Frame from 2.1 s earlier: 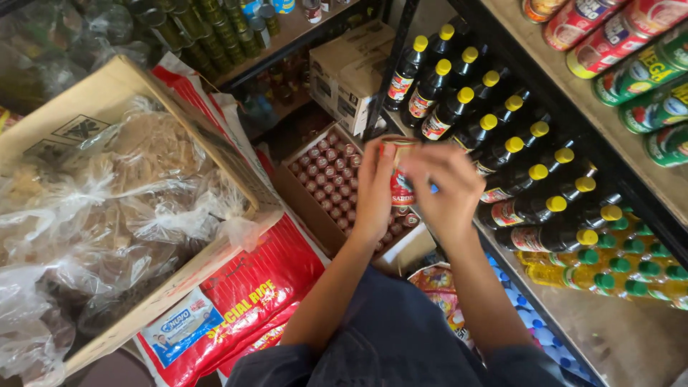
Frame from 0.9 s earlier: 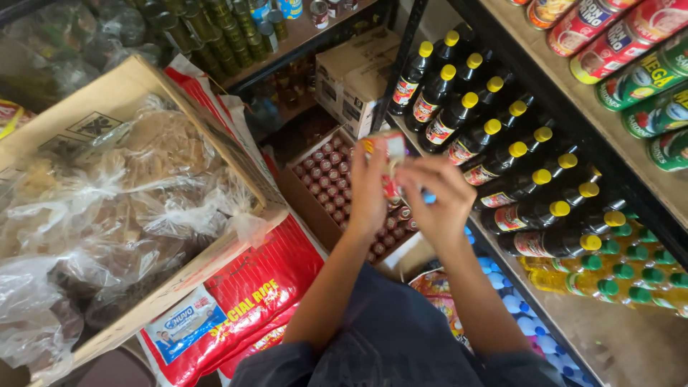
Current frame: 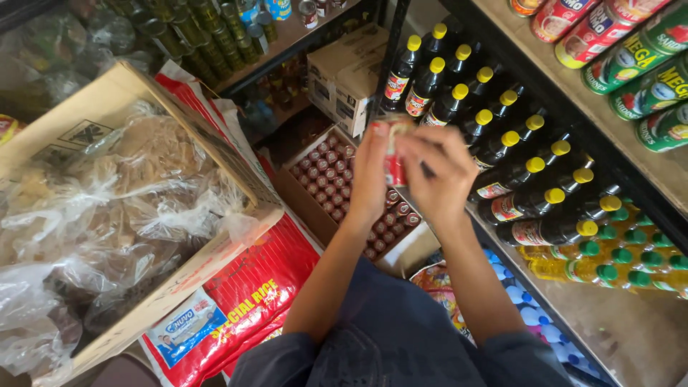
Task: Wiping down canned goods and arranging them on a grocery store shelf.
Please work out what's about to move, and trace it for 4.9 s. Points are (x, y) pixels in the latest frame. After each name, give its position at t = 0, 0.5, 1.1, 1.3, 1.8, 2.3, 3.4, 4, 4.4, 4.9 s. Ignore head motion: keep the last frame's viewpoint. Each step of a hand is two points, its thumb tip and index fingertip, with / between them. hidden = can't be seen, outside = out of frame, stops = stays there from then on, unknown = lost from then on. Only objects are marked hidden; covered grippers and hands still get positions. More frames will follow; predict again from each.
red sardine can: (391, 154) (391, 158) (381, 146) (394, 158) (399, 157) (393, 160) (399, 170) (382, 151) (388, 158) (388, 159)
small beige wiping rag: (397, 132) (395, 140) (386, 167) (400, 140) (406, 147) (402, 146) (401, 140) (385, 166) (391, 154) (391, 161)
left hand: (384, 122)/(404, 120) (379, 127)/(401, 128) (374, 121)/(386, 120) (386, 127)/(383, 124) (398, 135)/(400, 127) (391, 133)/(398, 130) (387, 140)/(407, 141) (368, 125)/(384, 122) (374, 133)/(392, 130) (370, 131)/(393, 132)
right hand: (403, 142)/(399, 140) (398, 151)/(397, 147) (385, 174)/(386, 170) (403, 148)/(403, 146) (409, 155)/(409, 156) (406, 155)/(407, 155) (405, 146)/(403, 147) (396, 172)/(388, 172) (397, 161)/(397, 160) (399, 166)/(394, 166)

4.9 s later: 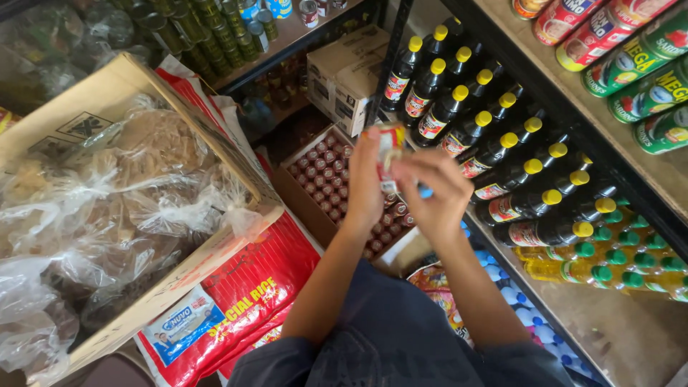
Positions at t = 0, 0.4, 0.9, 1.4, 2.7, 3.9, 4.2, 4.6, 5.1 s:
red sardine can: (388, 158) (395, 168) (392, 169) (388, 163) (402, 171) (383, 150) (403, 168) (404, 168) (399, 165)
small beige wiping rag: (391, 160) (398, 148) (396, 153) (393, 155) (405, 132) (387, 168) (409, 133) (410, 143) (400, 134)
left hand: (371, 130)/(393, 131) (386, 141)/(394, 133) (382, 139)/(397, 138) (377, 136)/(395, 135) (393, 144)/(404, 140) (366, 126)/(389, 123) (397, 141)/(407, 141) (401, 135)/(399, 133) (387, 137)/(403, 136)
right hand: (399, 165)/(395, 165) (404, 156)/(400, 158) (397, 161)/(397, 162) (395, 163)/(398, 164) (407, 140)/(409, 136) (392, 175)/(391, 176) (410, 141)/(410, 140) (410, 150)/(414, 149) (408, 138)/(404, 142)

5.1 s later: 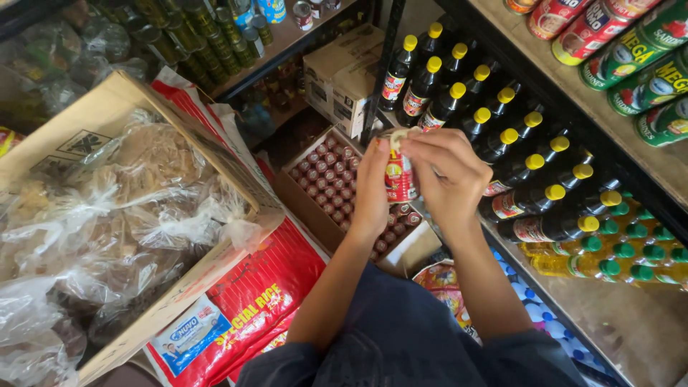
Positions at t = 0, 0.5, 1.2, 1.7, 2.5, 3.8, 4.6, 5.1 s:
red sardine can: (398, 169) (395, 170) (379, 152) (384, 158) (382, 159) (400, 170) (392, 156) (400, 164)
small beige wiping rag: (398, 139) (394, 135) (381, 179) (386, 175) (386, 165) (403, 136) (397, 147) (407, 141)
left hand: (385, 141)/(401, 139) (382, 144)/(396, 141) (364, 129)/(376, 121) (369, 132)/(382, 126) (368, 133)/(385, 130) (393, 139)/(404, 138) (379, 128)/(388, 126) (396, 134)/(395, 125)
right hand: (406, 143)/(402, 147) (402, 139)/(392, 144) (385, 181)/(380, 187) (389, 180)/(385, 184) (394, 171)/(390, 175) (405, 142)/(402, 146) (403, 150)/(403, 158) (412, 149)/(414, 152)

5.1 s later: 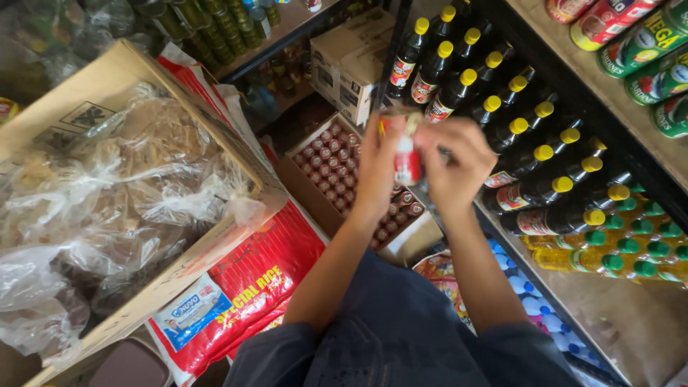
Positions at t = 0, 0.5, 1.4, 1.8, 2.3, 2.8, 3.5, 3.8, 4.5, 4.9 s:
red sardine can: (403, 149) (407, 153) (398, 148) (384, 137) (392, 141) (388, 141) (409, 161) (386, 142) (404, 159) (403, 155)
small beige wiping rag: (412, 124) (418, 127) (405, 141) (395, 160) (401, 159) (396, 162) (418, 123) (399, 153) (415, 123) (415, 128)
left hand: (400, 118)/(400, 110) (405, 119)/(412, 115) (401, 113)/(383, 108) (385, 110)/(384, 105) (383, 112)/(391, 107) (382, 109)/(391, 107) (405, 132)/(414, 132) (382, 115)/(389, 110) (402, 127)/(413, 127) (400, 121)/(412, 121)
right hand: (416, 132)/(418, 135) (415, 137)/(418, 138) (411, 147)/(414, 150) (393, 167)/(396, 165) (398, 168)/(401, 168) (398, 170)/(401, 171) (414, 135)/(422, 132) (399, 161)/(404, 160) (410, 132)/(415, 132) (411, 143)/(415, 140)

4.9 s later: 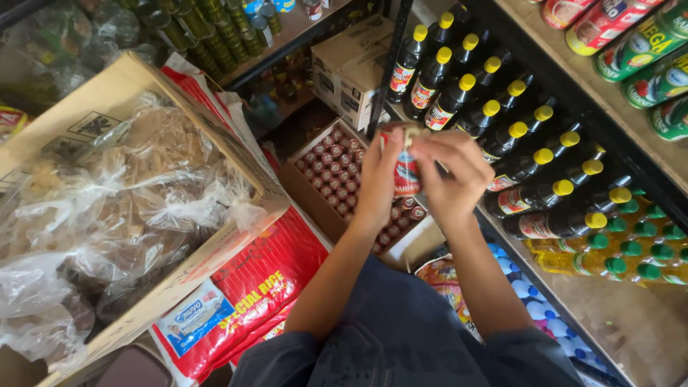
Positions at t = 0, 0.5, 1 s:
left hand: (399, 128)/(411, 127) (412, 138)/(418, 143) (401, 131)/(407, 129)
right hand: (409, 149)/(413, 147) (418, 134)/(422, 135) (406, 136)/(410, 132)

